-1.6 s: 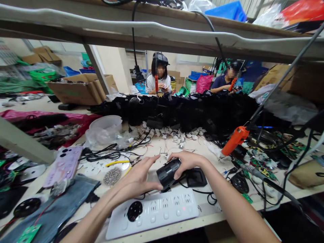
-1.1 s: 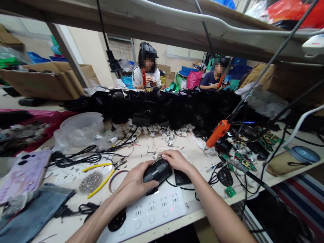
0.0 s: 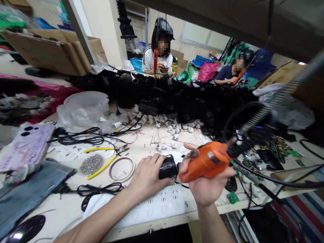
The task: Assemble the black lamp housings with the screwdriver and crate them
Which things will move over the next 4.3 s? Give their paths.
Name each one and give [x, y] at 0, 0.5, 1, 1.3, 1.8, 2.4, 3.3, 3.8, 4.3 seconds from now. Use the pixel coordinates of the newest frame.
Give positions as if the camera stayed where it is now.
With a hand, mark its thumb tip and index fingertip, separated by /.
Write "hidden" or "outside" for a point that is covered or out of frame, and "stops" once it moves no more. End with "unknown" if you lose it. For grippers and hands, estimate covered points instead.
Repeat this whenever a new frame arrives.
black lamp housing body shell: [166, 171] [166, 170] [165, 169] [167, 171] [166, 171] [154, 176] [154, 175] [149, 177] [161, 175]
black curved lamp housing cover: [168, 165] [167, 163] [166, 163] [167, 165] [167, 166] [153, 170] [154, 168] [149, 170] [161, 166]
orange electric screwdriver: [205, 162] [199, 173] [196, 166] [197, 148] [185, 142] [173, 148] [184, 162] [163, 177] [219, 152]
left hand: [173, 180]/[167, 162] [169, 171]/[163, 163] [168, 169]/[163, 166] [169, 176]/[163, 165] [172, 176]/[167, 160] [153, 185]/[150, 157] [153, 182]/[153, 164] [153, 178]/[153, 169] [157, 182]/[153, 168]
right hand: [236, 168]/[187, 147] [215, 182]/[182, 159] [216, 169]/[180, 159] [215, 152]/[184, 142] [200, 141]/[177, 138] [193, 147]/[159, 142] [205, 166]/[162, 152] [185, 178]/[155, 175] [242, 155]/[203, 141]

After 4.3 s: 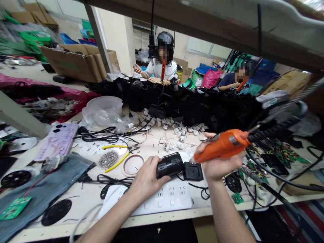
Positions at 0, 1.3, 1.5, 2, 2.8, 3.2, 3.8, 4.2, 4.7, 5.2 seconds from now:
black lamp housing body shell: [170, 170] [164, 164] [164, 165] [164, 165] [166, 161] stops
black curved lamp housing cover: [170, 163] [166, 157] [167, 158] [167, 158] [198, 148] [197, 150] [200, 153] stops
orange electric screwdriver: [222, 146] [238, 138] stops
left hand: [166, 177]/[162, 164] [155, 174]/[159, 159] [158, 174]/[159, 160] [158, 173]/[158, 162] [162, 174]/[157, 159] [163, 176]/[156, 154] [149, 166]/[148, 148] [154, 165]/[152, 149] [163, 169]/[161, 150] [164, 170]/[163, 150]
right hand: [241, 148]/[208, 138] [156, 171]/[170, 149] [160, 168]/[172, 147] [160, 169]/[170, 148] [190, 153]/[201, 141] [188, 153]/[194, 146] [118, 199]/[131, 187] [117, 201]/[130, 192] [139, 206]/[136, 211] [139, 205]/[137, 207]

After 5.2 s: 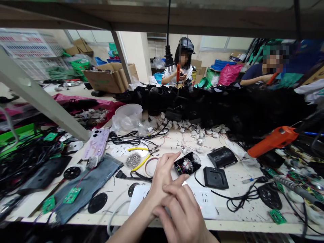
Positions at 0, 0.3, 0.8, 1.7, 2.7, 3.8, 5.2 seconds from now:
black lamp housing body shell: [187, 165] [187, 165] [187, 165] [184, 161] [170, 166] [126, 155] [176, 193]
bundled black power cord with plug: [136, 176] [136, 176] [136, 176] [163, 189] [158, 198] [135, 188] [214, 226]
LED module with black pattern disc and wired green circuit board: [187, 165] [187, 165] [187, 165] [186, 159] [171, 165] [128, 151] [177, 187]
left hand: [185, 174]/[182, 153] [184, 174]/[182, 153] [176, 151]/[176, 149] [181, 150]/[183, 156] [163, 150]/[175, 160] [110, 147]/[131, 144] [172, 178]/[178, 185]
right hand: [163, 207]/[162, 208] [163, 204]/[163, 206] [198, 181]/[196, 181] [193, 168]/[195, 160] [183, 160]/[179, 161] [130, 179]/[131, 183] [216, 206]/[206, 206]

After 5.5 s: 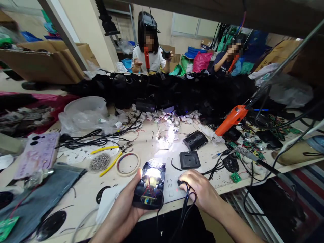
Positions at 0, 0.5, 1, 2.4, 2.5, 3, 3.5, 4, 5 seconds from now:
black lamp housing body shell: [150, 186] [148, 193] [148, 196] [145, 164] [145, 164] [146, 162] [140, 160] [141, 162] [146, 164]
bundled black power cord with plug: [186, 205] [185, 204] [186, 206] [173, 204] [173, 204] [175, 202] [172, 153] [170, 161] [172, 156]
LED module with black pattern disc and wired green circuit board: [151, 178] [151, 184] [150, 187] [146, 159] [146, 159] [147, 160] [141, 158] [141, 160] [148, 162]
left hand: [145, 174]/[153, 177] [145, 175]/[155, 186] [146, 178]/[155, 189] [137, 153]/[153, 160] [137, 152]/[152, 158] [136, 152]/[144, 149] [126, 151]/[136, 144] [128, 152]/[137, 147] [134, 155]/[143, 146]
right hand: [183, 185]/[179, 184] [190, 186]/[182, 188] [195, 190]/[183, 188] [193, 186]/[183, 187] [193, 186]/[183, 188] [193, 180]/[188, 181] [183, 139]/[180, 140] [185, 150]/[181, 146] [153, 164]/[153, 172]

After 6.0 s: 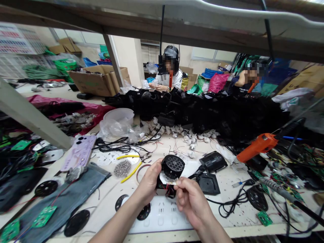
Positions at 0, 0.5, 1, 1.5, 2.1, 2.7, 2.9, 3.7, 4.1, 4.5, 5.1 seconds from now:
black lamp housing body shell: [166, 178] [166, 158] stops
bundled black power cord with plug: [194, 175] [194, 175] [194, 175] [194, 175] [194, 175] [194, 175] [180, 201] [174, 206] stops
LED module with black pattern disc and wired green circuit board: [170, 176] [183, 176] [183, 174] [182, 176] [185, 170] [183, 170] [182, 169] [177, 166] stops
left hand: [162, 159]/[168, 157] [168, 145]/[165, 152] [179, 177]/[174, 173] [181, 179]/[174, 173] [176, 183]/[173, 169] [182, 187]/[178, 172] [183, 193]/[179, 172] [178, 200]/[180, 173] stops
right hand: [176, 183]/[176, 189] [189, 177]/[186, 183] [189, 176]/[188, 185] [188, 176]/[187, 186] [191, 173]/[189, 176] [191, 170]/[189, 174] [189, 167]/[188, 174] [182, 161]/[182, 166] stops

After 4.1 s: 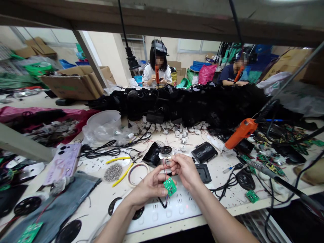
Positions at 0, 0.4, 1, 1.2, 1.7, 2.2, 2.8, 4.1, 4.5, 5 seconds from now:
bundled black power cord with plug: [164, 202] [162, 202] [162, 202] [163, 204] [163, 209] [164, 211] [161, 209] [161, 207] [162, 210] [164, 210]

